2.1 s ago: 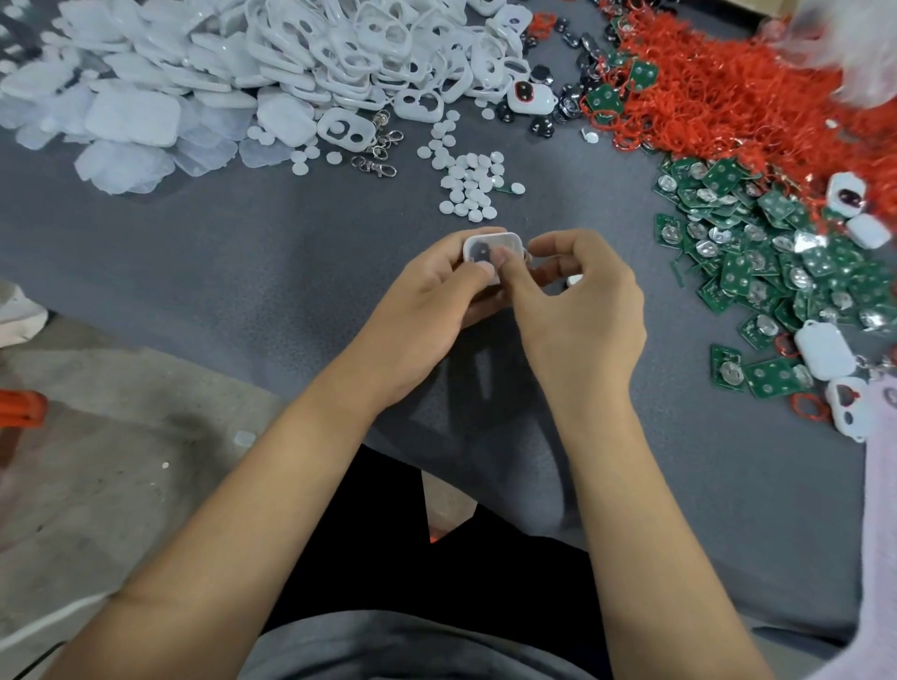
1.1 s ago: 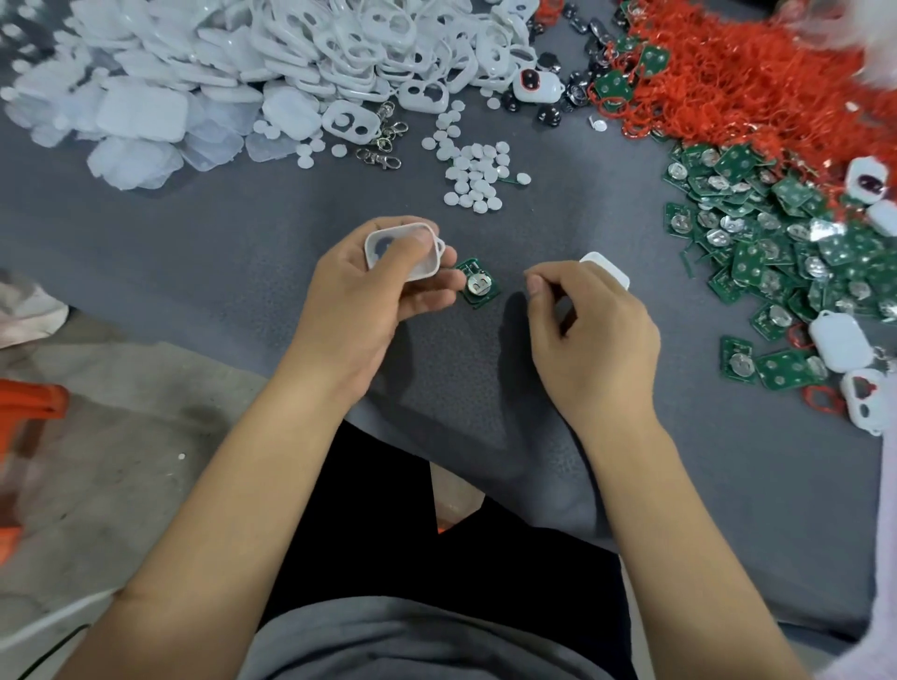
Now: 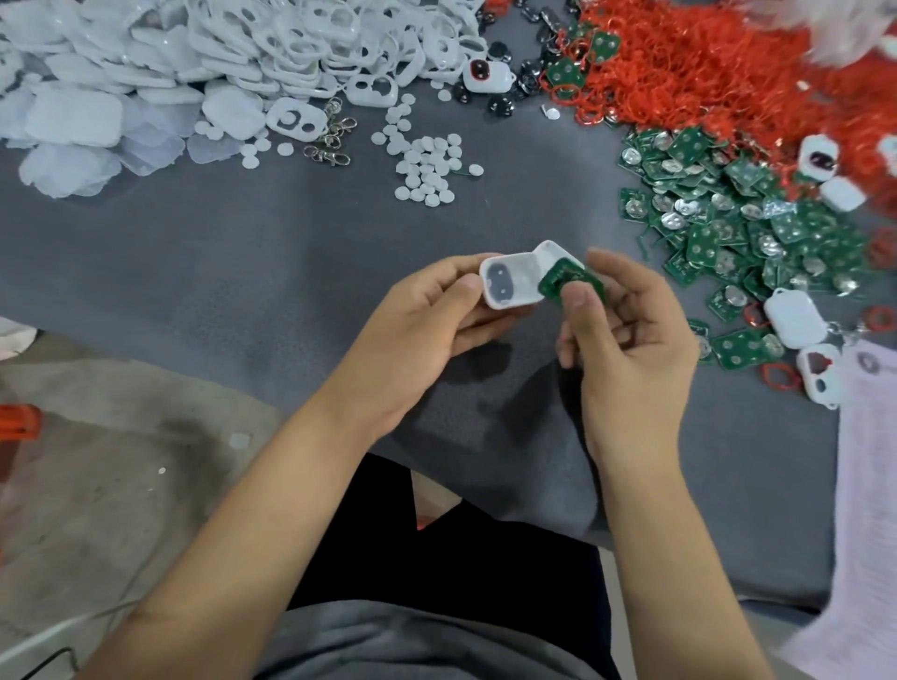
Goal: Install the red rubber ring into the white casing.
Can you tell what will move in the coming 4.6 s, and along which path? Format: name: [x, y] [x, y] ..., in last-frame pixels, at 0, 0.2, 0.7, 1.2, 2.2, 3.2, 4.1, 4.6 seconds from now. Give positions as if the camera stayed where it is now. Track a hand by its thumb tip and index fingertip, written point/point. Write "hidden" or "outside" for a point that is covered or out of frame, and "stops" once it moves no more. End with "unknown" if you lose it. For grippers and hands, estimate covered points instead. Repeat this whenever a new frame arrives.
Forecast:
white front casing with loop and red-ringed black lens: [510, 280] [519, 288] [521, 293] [521, 292] [523, 295] [523, 297] [517, 289] [509, 281]
green circuit board with coin battery: [569, 282] [556, 280] [528, 293] [527, 294] [526, 296] [526, 297] [521, 291] [513, 282]
left hand: [473, 281]/[512, 264] [478, 285]/[519, 270] [480, 291]/[518, 274] stops
right hand: [575, 286]/[586, 269] [567, 289]/[575, 266] [552, 289]/[558, 275] [553, 291]/[561, 272] [559, 290]/[563, 277] [560, 289]/[559, 277] [528, 297]/[546, 280] [526, 298]/[542, 283]

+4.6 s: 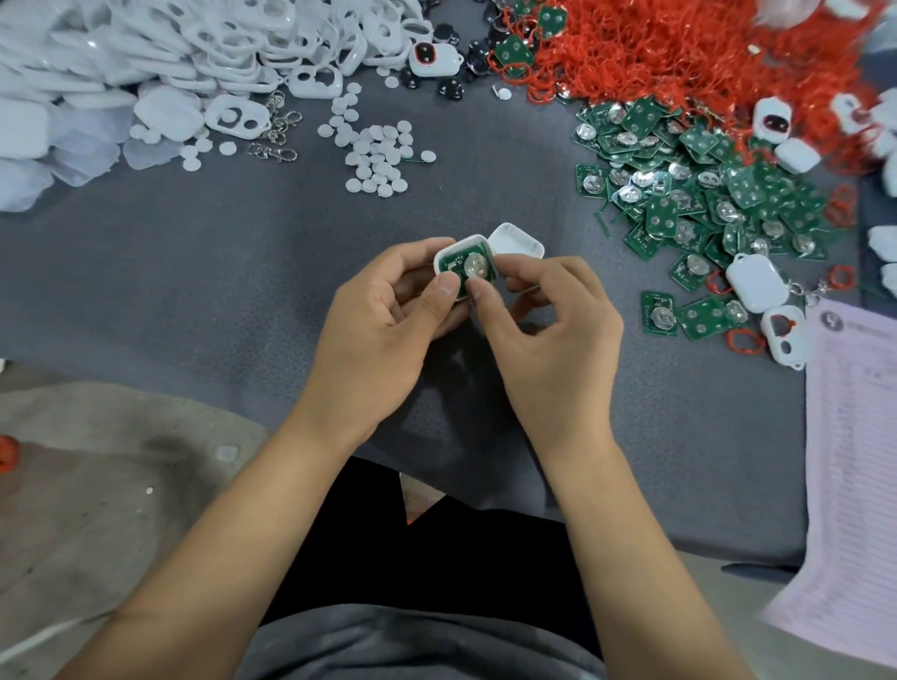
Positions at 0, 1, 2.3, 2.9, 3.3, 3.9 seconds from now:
white front casing with loop and red-ringed black lens: [465, 266] [482, 303] [474, 327] stops
green circuit board with coin battery: [467, 266] [542, 256] [476, 196] [469, 218] [470, 214] [483, 227]
left hand: [444, 280]/[453, 250] [460, 294]/[476, 287] [470, 176]/[474, 182] [462, 194]/[467, 201] [467, 195]/[473, 198] [473, 207]/[486, 218]
right hand: [483, 283]/[499, 266] [562, 263]/[559, 229] [522, 208]/[506, 195] [519, 236]/[499, 203] [504, 223]/[500, 222] [506, 225]/[497, 229]

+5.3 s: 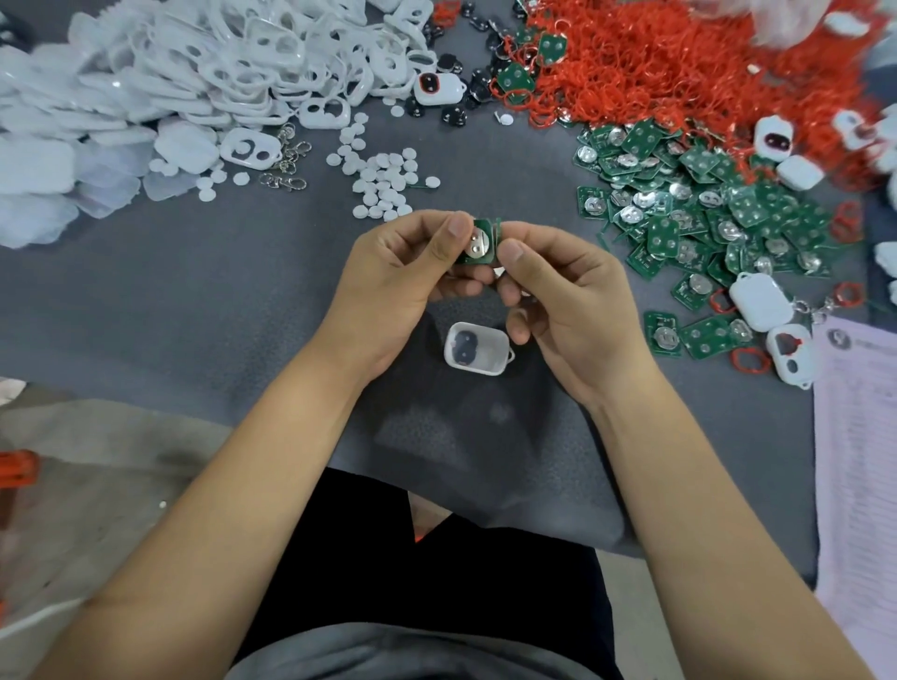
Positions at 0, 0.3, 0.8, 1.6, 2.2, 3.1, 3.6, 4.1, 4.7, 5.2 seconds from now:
green circuit board with coin battery: [478, 241] [477, 232] [484, 245] [496, 270] [492, 335] [481, 342] stops
thin green circuit board edge strip: [498, 238] [553, 214] hidden hidden [557, 243] stops
left hand: [461, 222]/[480, 237] [460, 224]/[481, 216] [469, 234]/[489, 229] [471, 260]/[480, 246] [472, 382]/[455, 310] [464, 370]/[455, 317] stops
right hand: [503, 252]/[492, 240] [559, 230]/[555, 226] [584, 252]/[579, 239] [504, 289]/[507, 245] [494, 357]/[505, 323] [493, 361]/[485, 321] [490, 362]/[482, 326] [489, 362]/[479, 325] [491, 352]/[478, 329] [490, 345]/[478, 329]

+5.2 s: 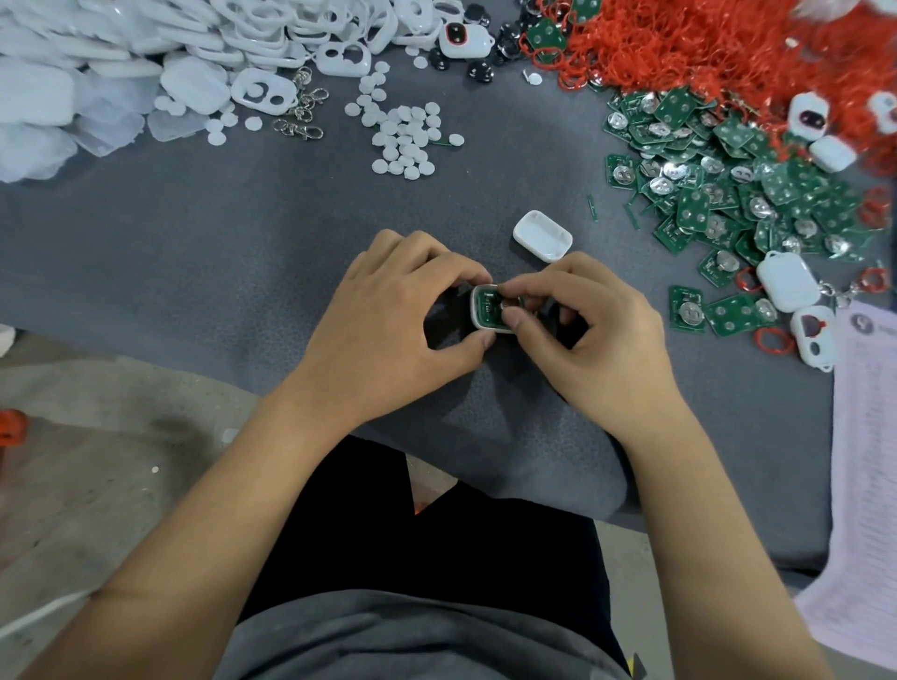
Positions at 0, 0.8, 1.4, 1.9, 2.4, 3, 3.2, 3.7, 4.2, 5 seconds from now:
white front casing with loop and red-ringed black lens: [499, 308] [500, 309] [499, 310] [497, 282] [481, 251] [514, 251] [517, 249] [508, 248] [505, 251] [482, 248]
green circuit board with coin battery: [498, 308] [497, 309] [495, 310] [496, 283] [478, 252] [512, 252] [514, 250] [505, 248] [502, 251] [483, 247]
left hand: [490, 333]/[483, 281] [492, 332]/[484, 281] [491, 332]/[483, 281] [484, 313]/[476, 265] [467, 286]/[463, 227] [487, 249]/[506, 236] [490, 249]/[505, 243] [478, 248]/[501, 232] [479, 255]/[502, 221] [487, 240]/[479, 241]
right hand: [513, 311]/[502, 293] [510, 313]/[505, 297] [504, 314]/[494, 296] [554, 257]/[543, 245] [501, 243]/[484, 239] [523, 242]/[515, 235] [525, 238]/[517, 234] [522, 244]/[511, 227] [521, 246]/[511, 229] [599, 220]/[579, 223]

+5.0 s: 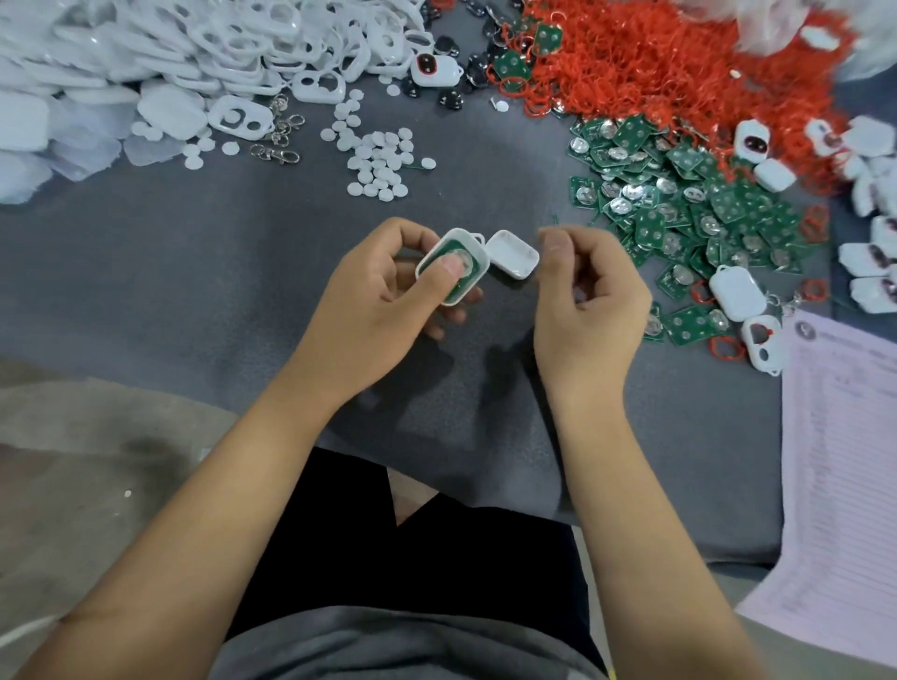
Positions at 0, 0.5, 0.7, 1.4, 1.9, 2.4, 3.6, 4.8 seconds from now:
white front casing with loop and red-ringed black lens: [453, 266] [440, 255] [442, 256] [447, 258] [442, 264] [437, 254] [438, 247] [463, 260]
plain white back cover: [512, 254] [512, 245] [546, 240] [528, 254] [491, 284] [498, 288] [431, 239] [458, 253]
left hand: [456, 260]/[449, 261] [434, 255]/[443, 258] [436, 257]/[444, 259] [441, 266]/[453, 234] [436, 248]/[451, 237] [417, 230]/[435, 233] [404, 256]/[443, 231] [454, 251]/[445, 259]
right hand: [560, 240]/[542, 242] [526, 248]/[523, 252] [573, 233]/[546, 252] [526, 247]/[522, 240] [494, 290]/[470, 257] [484, 301]/[514, 281] [424, 251]/[452, 225] [491, 237]/[475, 247]

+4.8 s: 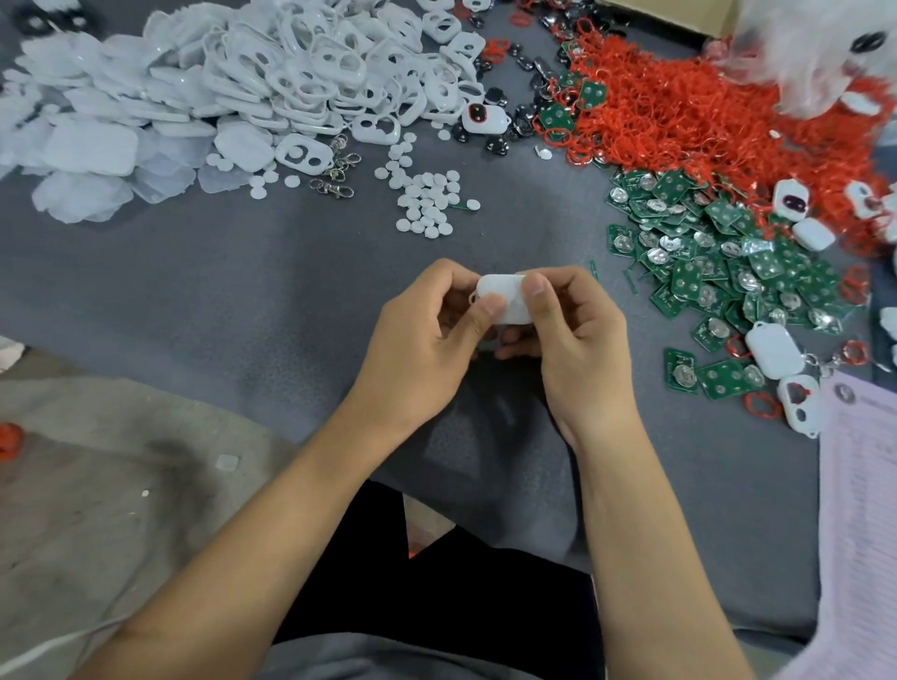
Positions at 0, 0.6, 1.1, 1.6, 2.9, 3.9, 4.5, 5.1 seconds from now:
plain white back cover: [506, 299] [499, 291] [501, 281] [505, 286] [507, 304] [500, 282] [496, 294] [490, 295]
left hand: [498, 292]/[487, 299] [472, 274]/[483, 275] [485, 285]/[484, 271] [486, 300]/[498, 272] [494, 286]/[499, 306] [486, 291]/[495, 272] [484, 305]/[491, 291] [472, 283]/[470, 269]
right hand: [533, 281]/[517, 290] [518, 291]/[512, 269] [513, 293]/[512, 270] [534, 283]/[515, 283] [541, 293]/[516, 272] [517, 297]/[506, 281] [509, 308]/[502, 296] [504, 304]/[501, 279]

